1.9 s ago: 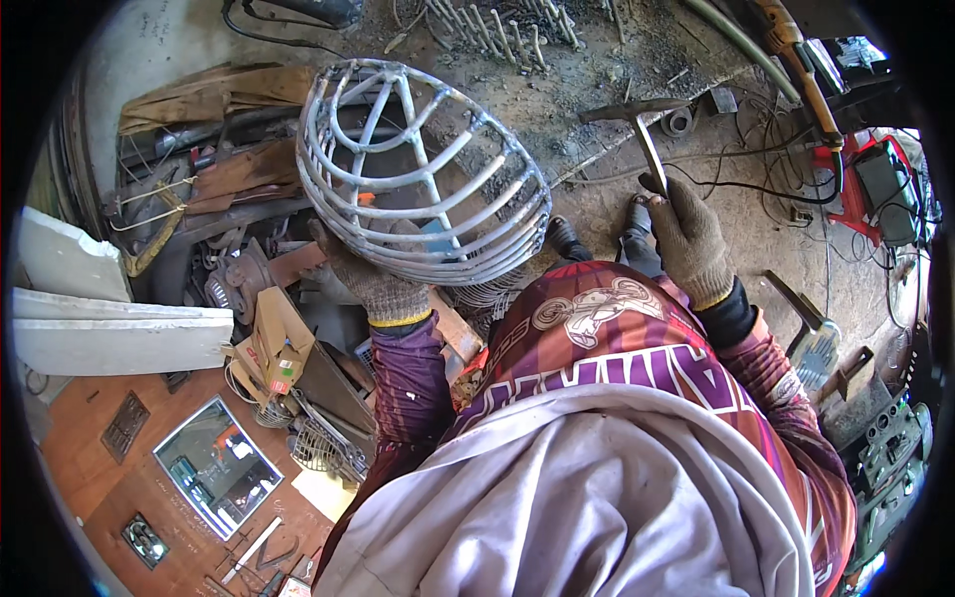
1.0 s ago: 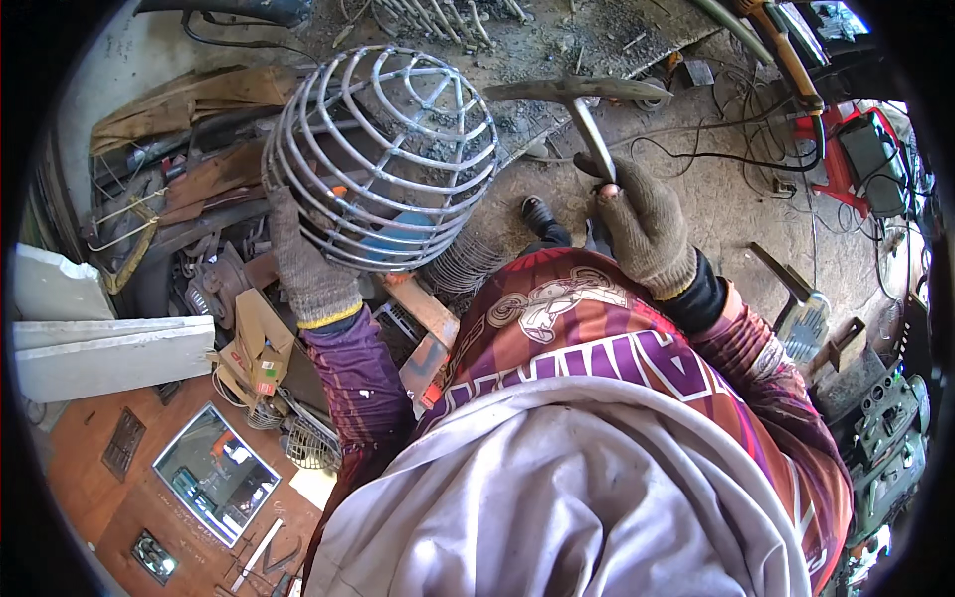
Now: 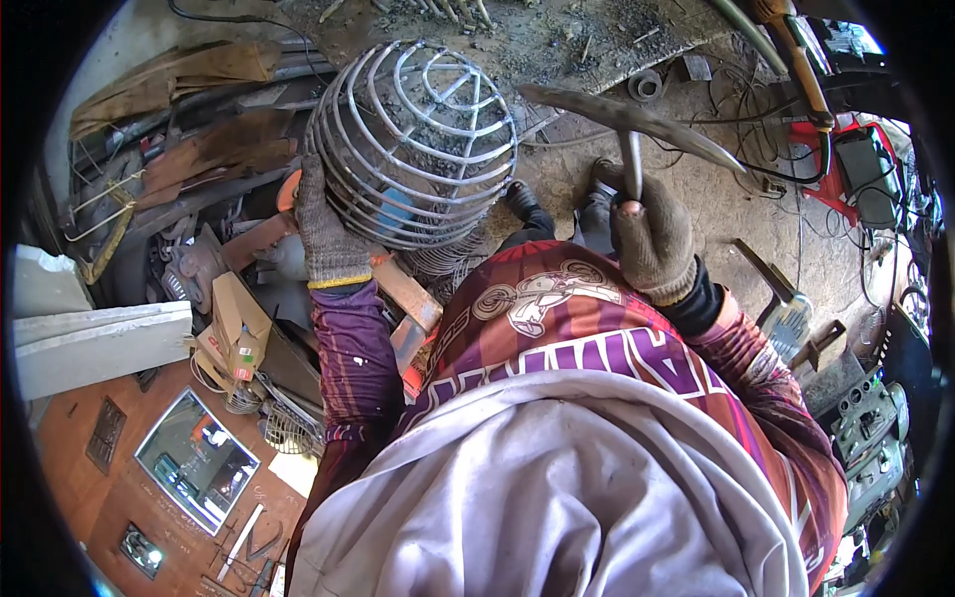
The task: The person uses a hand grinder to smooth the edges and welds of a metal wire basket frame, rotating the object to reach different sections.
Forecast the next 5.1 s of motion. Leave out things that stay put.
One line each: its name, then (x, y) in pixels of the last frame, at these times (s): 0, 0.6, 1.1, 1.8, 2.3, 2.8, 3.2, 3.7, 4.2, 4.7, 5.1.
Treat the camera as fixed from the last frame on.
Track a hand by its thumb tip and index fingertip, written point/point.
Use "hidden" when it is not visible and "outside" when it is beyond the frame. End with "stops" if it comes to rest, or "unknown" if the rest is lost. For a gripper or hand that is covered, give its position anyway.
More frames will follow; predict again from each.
metal wire basket frame: (415, 145) (410, 144) (411, 143) (391, 136) (362, 132) (328, 105) (351, 93) (363, 76) (377, 79) (375, 82) (373, 86)
T-shaped metal chipping hammer: (630, 149) (614, 152) (592, 129) (652, 26) (637, 5) (641, 10) (660, 33) stops
left hand: (304, 168)/(333, 156) (301, 162)/(330, 142) (303, 164)/(338, 148) (277, 187)/(310, 149) (241, 202)/(270, 153) (222, 198)/(239, 155) (250, 164)/(280, 133) (253, 147)/(270, 112) (262, 147)/(281, 122) (260, 152)/(279, 124) (267, 154)/(287, 129)
right hand: (615, 204)/(603, 177) (607, 202)/(598, 180) (599, 183)/(588, 165) (654, 80)/(639, 84) (644, 45)/(650, 24) (665, 64)/(677, 39) (716, 74)/(731, 47) (695, 95)/(700, 69) (663, 101)/(666, 79) (659, 97)/(659, 79) (662, 92)/(654, 79)

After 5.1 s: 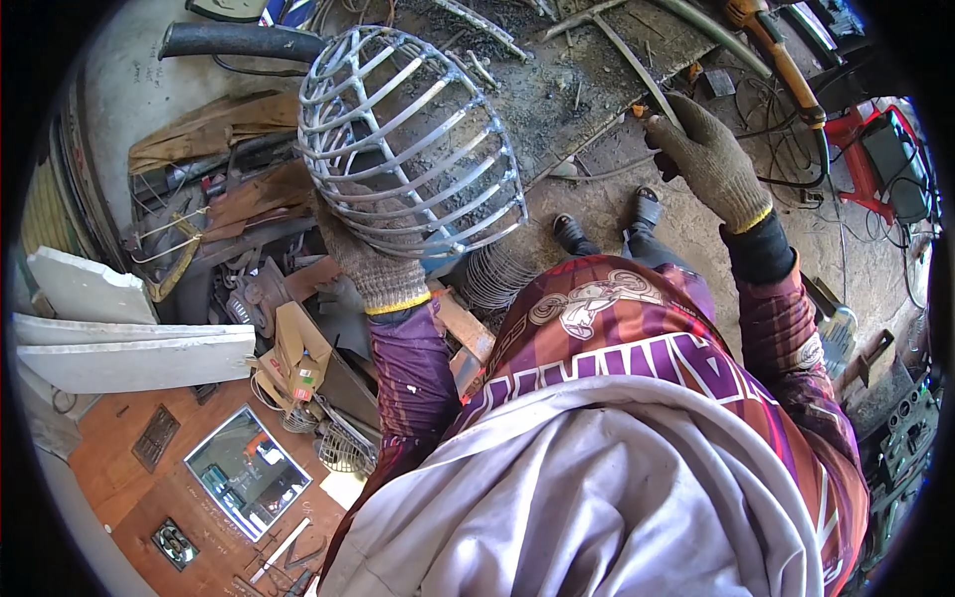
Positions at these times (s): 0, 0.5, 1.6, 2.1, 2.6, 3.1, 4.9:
metal wire basket frame: (409, 143) (402, 152) (453, 119) (454, 117) (447, 118) stops
left hand: (324, 203)/(340, 183) (316, 209)/(336, 180) (339, 173)/(367, 129) (346, 170)/(377, 137) (345, 172)/(378, 141) (354, 173)/(376, 140) (368, 223)/(376, 201)
right hand: (651, 122)/(649, 110) (650, 120)/(644, 112) (724, 115)/(710, 102) unknown

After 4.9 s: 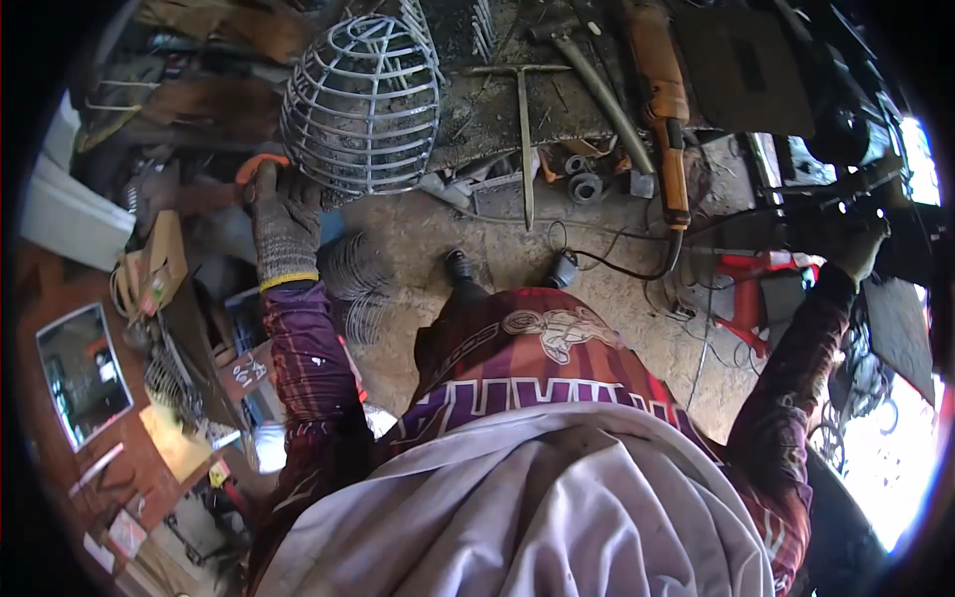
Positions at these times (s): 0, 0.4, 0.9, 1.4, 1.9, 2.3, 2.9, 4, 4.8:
handheld welding shield: (743, 70) (743, 70) (743, 70) (743, 70) (748, 73) (789, 42) (405, 302) (427, 312) (445, 257)
welding electrode holder with rod: (862, 182) (859, 180) (870, 218) (811, 304) (826, 354) (850, 332) (721, 273) (638, 252) (665, 253)
left hand: (267, 164)/(283, 148) (284, 251)/(296, 245) (354, 268)/(358, 265) (666, 221)/(677, 177) (720, 117)/(729, 68) (757, 88)/(746, 70) (368, 361)/(360, 331) (306, 336)/(322, 322) (290, 320)/(308, 296)
right hand: (854, 215)/(860, 215) (827, 176)/(836, 170) (856, 198)/(868, 195) (803, 296)/(793, 288) (802, 356)/(797, 330) (848, 331)/(843, 293) (675, 316)/(688, 271) (595, 311)/(618, 261) (594, 300)/(618, 245)

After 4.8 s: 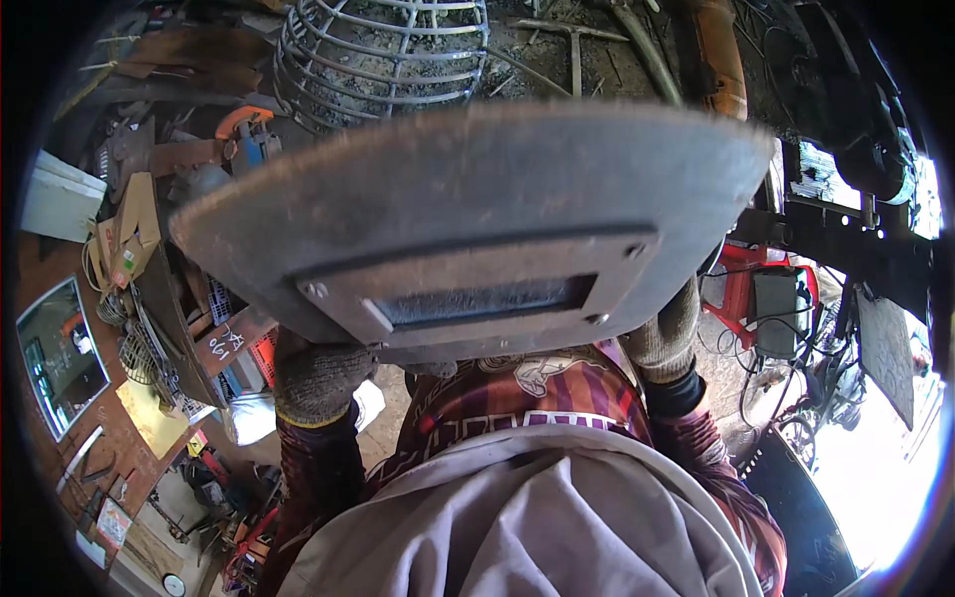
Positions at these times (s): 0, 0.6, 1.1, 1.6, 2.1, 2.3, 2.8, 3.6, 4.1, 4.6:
handheld welding shield: (475, 239) (456, 150) (237, 151) (388, 133) (426, 147) (247, 161) (370, 146) (414, 141) (231, 157) (252, 153)
welding electrode holder with rod: (710, 257) (677, 272) (751, 187) (750, 171) (764, 170) (759, 163) (755, 159) (773, 159) (763, 156) (746, 153)
left hand: (277, 305)/(300, 278) (240, 302)/(253, 262) (264, 299)/(193, 300) (274, 319)/(192, 312) (229, 328)/(179, 327) (230, 310)/(186, 306) (259, 313)/(194, 313) (267, 322)/(208, 320) (230, 322)/(177, 305) (231, 305)/(180, 295)
right hand: (630, 296)/(653, 236) (644, 290)/(660, 243) (729, 274)/(715, 223) (736, 263)/(721, 213) (745, 260)/(730, 208) (744, 257)/(732, 202) (739, 247)/(728, 197) (753, 248)/(740, 197) (746, 248)/(734, 194) (733, 247)/(722, 193)

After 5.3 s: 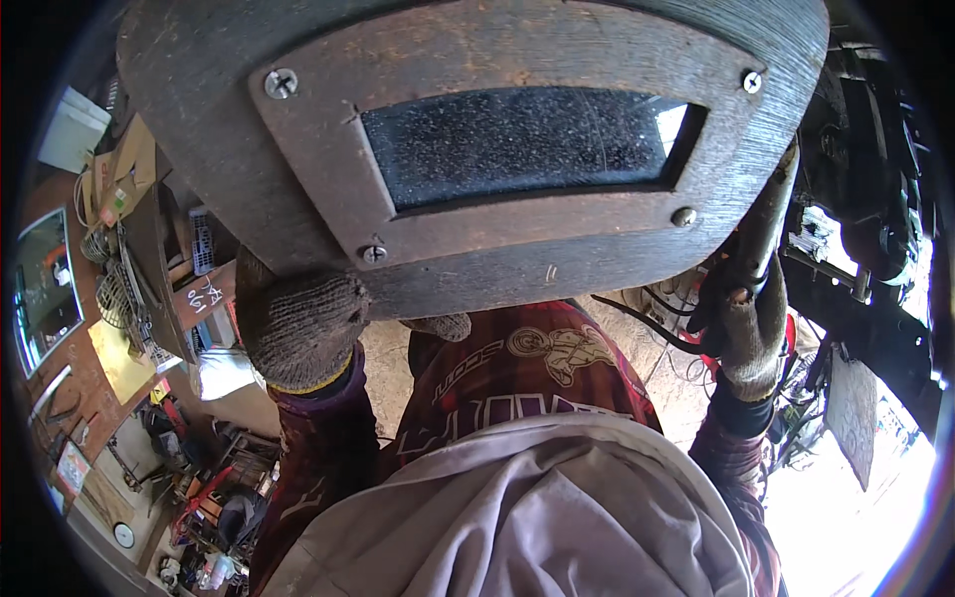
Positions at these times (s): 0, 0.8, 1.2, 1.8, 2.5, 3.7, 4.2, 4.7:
metal wire basket frame: (527, 31) (527, 31) (527, 31) (527, 31) (443, 58) (471, 5) (505, 35) (498, 38)
handheld welding shield: (485, 149) (458, 143) (452, 143) (220, 104) (347, 13) outside outside (459, 21)
welding electrode holder with rod: (766, 216) (763, 210) (760, 210) (795, 240) (798, 259) (814, 271) (764, 305) (759, 302)
left hand: (247, 280)/(264, 231) (279, 257)/(276, 211) (266, 259)/(276, 210) (204, 193)/(241, 132) (260, 84)/(273, 65) outside outside (310, 6)/outside
right hand: (737, 291)/(731, 238) (735, 293)/(729, 241) (732, 292)/(729, 240) (761, 302)/(747, 243) (765, 318)/(749, 261) (780, 321)/(766, 268) (725, 357)/(719, 301) (722, 352)/(713, 298)

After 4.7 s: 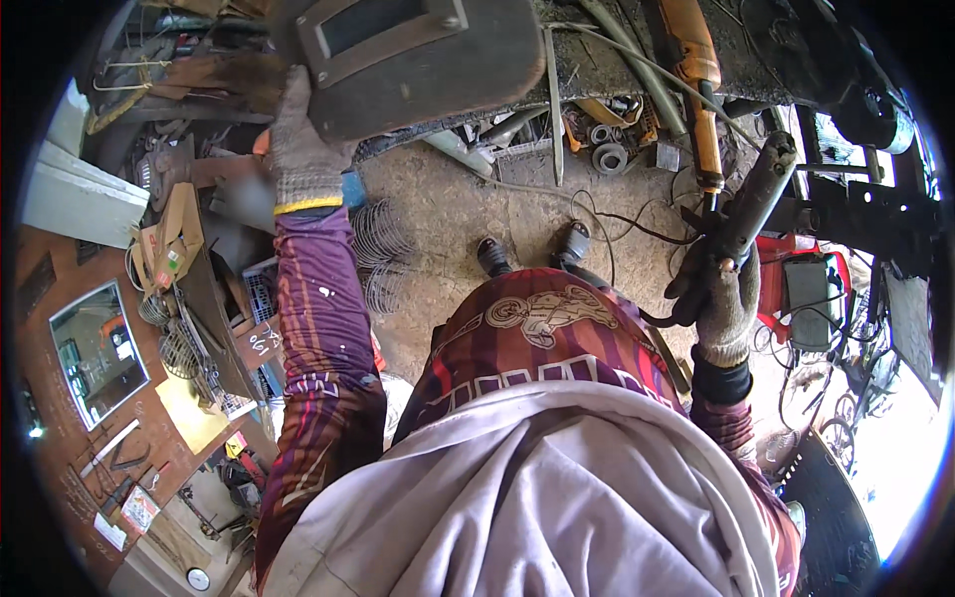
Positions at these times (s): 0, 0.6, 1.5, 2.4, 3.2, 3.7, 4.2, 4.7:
metal wire basket frame: (437, 55) (432, 60) (400, 75) (400, 75) (400, 75) (400, 75) (400, 75) hidden
handheld welding shield: (406, 52) (355, 43) (233, 190) (261, 184) (282, 182) (308, 192) (303, 187) (380, 174)
welding electrode holder with rod: (754, 201) (757, 215) (708, 188) (679, 198) (671, 218) (660, 228) (658, 212) (647, 196)
left hand: (289, 74)/(317, 55) (271, 56)/(292, 45) (200, 250)/(221, 219) (226, 257)/(237, 229) (225, 253)/(235, 224) (238, 257)/(259, 231) (245, 258)/(258, 227) (251, 253)/(269, 218)
right hand: (727, 262)/(712, 218) (727, 274)/(716, 237) (691, 259)/(676, 216) (654, 271)/(653, 228) (632, 288)/(642, 244) (618, 291)/(632, 250) (622, 277)/(630, 236) (618, 263)/(623, 226)

